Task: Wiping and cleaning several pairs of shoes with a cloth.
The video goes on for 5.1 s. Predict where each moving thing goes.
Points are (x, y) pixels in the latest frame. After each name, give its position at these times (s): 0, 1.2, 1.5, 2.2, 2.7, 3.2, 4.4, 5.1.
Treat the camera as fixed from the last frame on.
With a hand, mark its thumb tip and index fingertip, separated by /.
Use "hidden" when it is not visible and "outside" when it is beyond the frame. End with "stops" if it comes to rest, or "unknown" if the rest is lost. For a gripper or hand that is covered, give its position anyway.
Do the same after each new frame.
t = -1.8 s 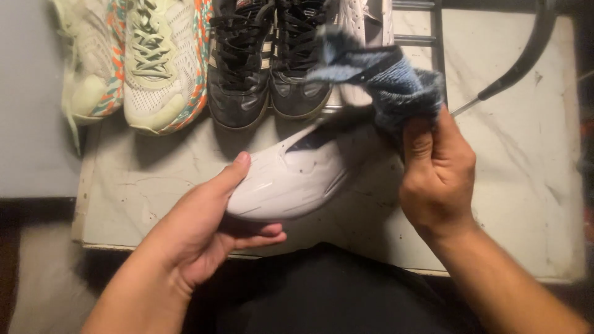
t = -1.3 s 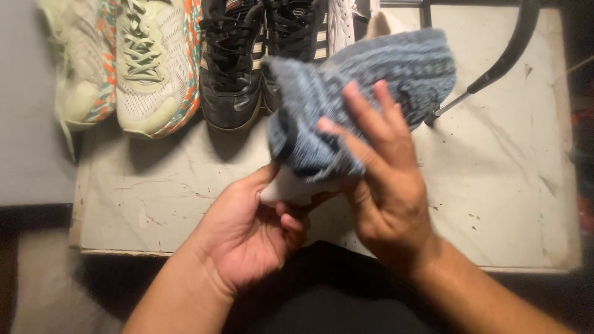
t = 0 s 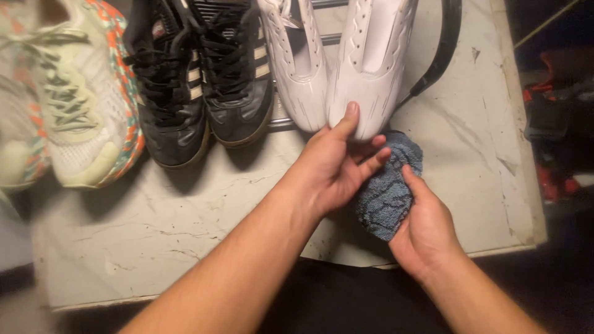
blue knitted cloth: (388, 187) (362, 181) (353, 180) (362, 163) (386, 105) outside (289, 25) (272, 11)
white soccer cleat: (371, 60) (348, 36) stops
white soccer cleat with tag: (297, 60) (305, 57) (298, 41) (303, 38) (290, 52) (288, 21) (280, 133) (265, 109)
left hand: (358, 103)/(364, 112) (306, 112)/(318, 122) (300, 110)/(308, 118) (315, 59)/(321, 75) (318, 109)/(317, 95) (295, 136)/(245, 75) (263, 221)/(244, 147) (227, 122)/(287, 129)
right hand: (402, 167)/(387, 156) (386, 158)/(377, 146) (375, 158)/(363, 149) (384, 143)/(368, 135) (400, 122)/(391, 93) outside (379, 60)/outside (299, 111)/outside

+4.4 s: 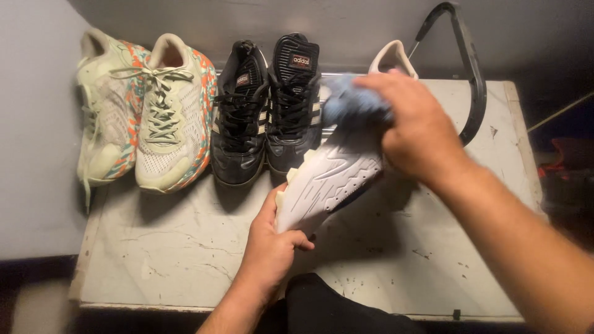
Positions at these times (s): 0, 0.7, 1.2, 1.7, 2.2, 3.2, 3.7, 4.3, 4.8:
blue knitted cloth: (355, 104) (355, 99) (315, 161) (350, 108) (311, 180) (352, 164) (351, 165) (347, 169) (348, 172)
white soccer cleat with tag: (332, 176) (329, 157) (333, 144) (325, 179) (335, 135) (348, 105) (346, 109) (345, 118) (346, 116)
left hand: (309, 244)/(298, 183) (302, 162)/(342, 174) (294, 181)/(325, 191) (317, 197)/(308, 195) (338, 191)/(327, 174) (360, 155)/(354, 148) (353, 169)/(350, 163) (348, 179)/(344, 174) (347, 179)/(344, 172)
right hand: (417, 135)/(358, 83) (361, 162)/(374, 89) (358, 219)/(314, 169) (368, 141)/(357, 93) (353, 224)/(302, 181) (390, 207)/(359, 168) (380, 198)/(357, 167) (378, 192)/(357, 165) (370, 184)/(358, 168)

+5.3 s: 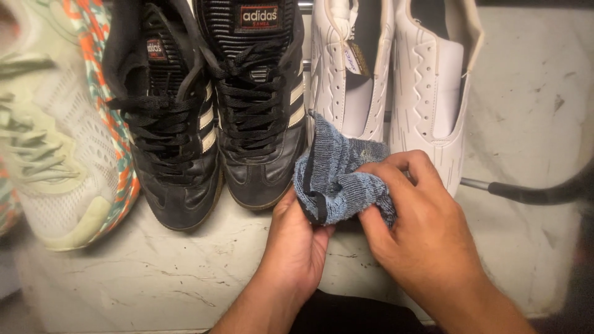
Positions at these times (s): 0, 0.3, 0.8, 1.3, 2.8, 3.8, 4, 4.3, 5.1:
blue knitted cloth: (340, 174) (334, 177) (365, 190) (407, 220) outside outside outside (40, 208) (76, 327)
white soccer cleat with tag: (351, 88) (338, 54) stops
black Adidas shoe with raised tongue: (258, 104) (258, 104) (242, 86) (242, 114) (65, 270) outside outside outside (78, 321)
left hand: (329, 184)/(324, 160) (273, 172)/(282, 159) (251, 165)/(258, 157) (258, 197)/(254, 173) outside/(55, 278) outside/(17, 301) outside/(17, 308) outside/(13, 297) outside/(83, 290)
right hand: (373, 204)/(359, 172) (379, 204)/(362, 170) (417, 232)/(402, 193) (446, 262)/(430, 221) (17, 328)/outside outside outside (61, 229)/(58, 181) outside

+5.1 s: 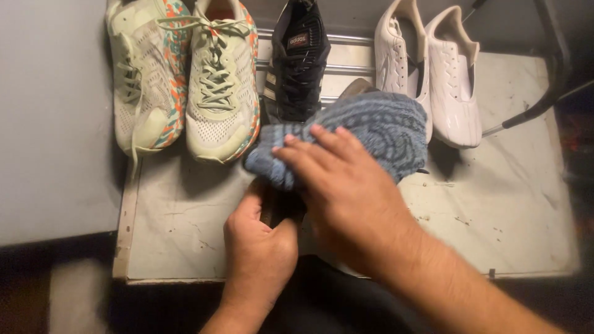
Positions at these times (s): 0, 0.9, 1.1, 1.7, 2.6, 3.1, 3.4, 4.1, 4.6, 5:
blue knitted cloth: (353, 137) (441, 90) (414, 101) (365, 123) (420, 95) (420, 114) (428, 99) (425, 81) (461, 7) (435, 59)
black Adidas shoe with raised tongue: (311, 172) (435, 138) (451, 119) (428, 105) (455, 121) (472, 114) (499, 38) hidden hidden hidden
left hand: (293, 214)/(291, 175) (314, 224)/(296, 169) (317, 214)/(300, 163) (308, 208)/(295, 164) (329, 216)/(320, 174) (345, 196)/(334, 162) (356, 182)/(343, 147) (358, 146)/(348, 117) (367, 148)/(359, 110) (354, 129)/(330, 100)
right hand: (307, 190)/(278, 152) (455, 110)/(429, 90) (398, 129)/(386, 113) (365, 192)/(370, 139) (408, 126)/(393, 98) (420, 148)/(401, 114) (429, 145)/(414, 111) (429, 151)/(427, 96) (457, 16)/(438, 7) (434, 91)/(410, 67)

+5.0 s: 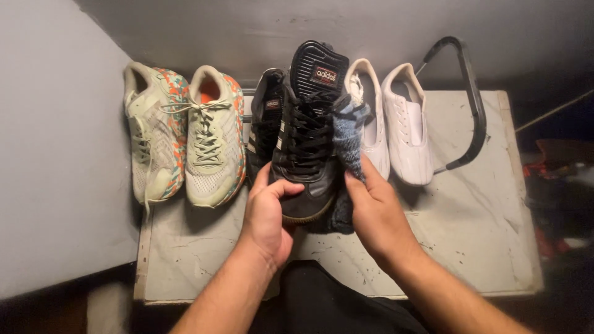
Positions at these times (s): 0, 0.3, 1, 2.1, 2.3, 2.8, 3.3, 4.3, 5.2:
blue knitted cloth: (349, 139) (357, 194) (373, 206) (347, 152) (353, 134) (314, 124) (273, 170) (278, 157) (355, 121)
black Adidas shoe with raised tongue: (309, 135) (326, 126) (329, 124) (297, 95) stops
black Adidas shoe with tucked tongue: (265, 125) (265, 125) (265, 125) (259, 125) (246, 149) (294, 190) (329, 158) (321, 161) (287, 164)
left hand: (298, 187)/(286, 157) (310, 155)/(293, 141) (305, 152)/(299, 165) (265, 152)/(260, 151) (251, 192)/(232, 176) (283, 219)/(282, 177) (287, 224)/(281, 194) (282, 217)/(266, 181) (275, 224)/(261, 184)
right hand: (345, 167)/(334, 142) (369, 188)/(358, 165) (389, 200)/(375, 181) (351, 147)/(351, 134) (357, 121)/(350, 117) (297, 149)/(276, 120) (267, 213)/(230, 205) (258, 228)/(223, 209) (341, 139)/(327, 138)

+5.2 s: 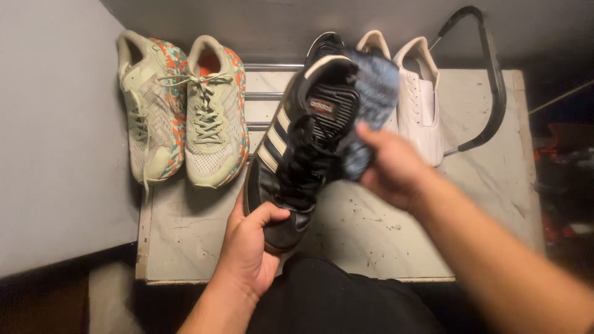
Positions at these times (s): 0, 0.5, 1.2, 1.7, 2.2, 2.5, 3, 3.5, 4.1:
blue knitted cloth: (371, 107) (317, 145) (320, 127) (291, 176) (352, 112) (337, 130) (326, 148) (350, 126) (359, 162)
black Adidas shoe with tucked tongue: (299, 153) (274, 153) (276, 165) (253, 154) (298, 168) (284, 163) (280, 148) (300, 149) (278, 96)
left hand: (287, 216)/(272, 173) (275, 202)/(277, 180) (271, 222)/(285, 195) (252, 207)/(261, 194) (282, 233)/(300, 205) (271, 224)/(291, 206) (268, 204)/(288, 185) (285, 210)/(303, 189) (261, 117)/(264, 124)
right hand: (357, 126)/(341, 125) (309, 188)/(297, 178) (327, 124)/(312, 129) (294, 176)/(280, 196) (341, 116)/(339, 110) (334, 145)/(318, 149) (326, 159)/(310, 170) (345, 140)/(328, 134) (377, 145)/(371, 143)

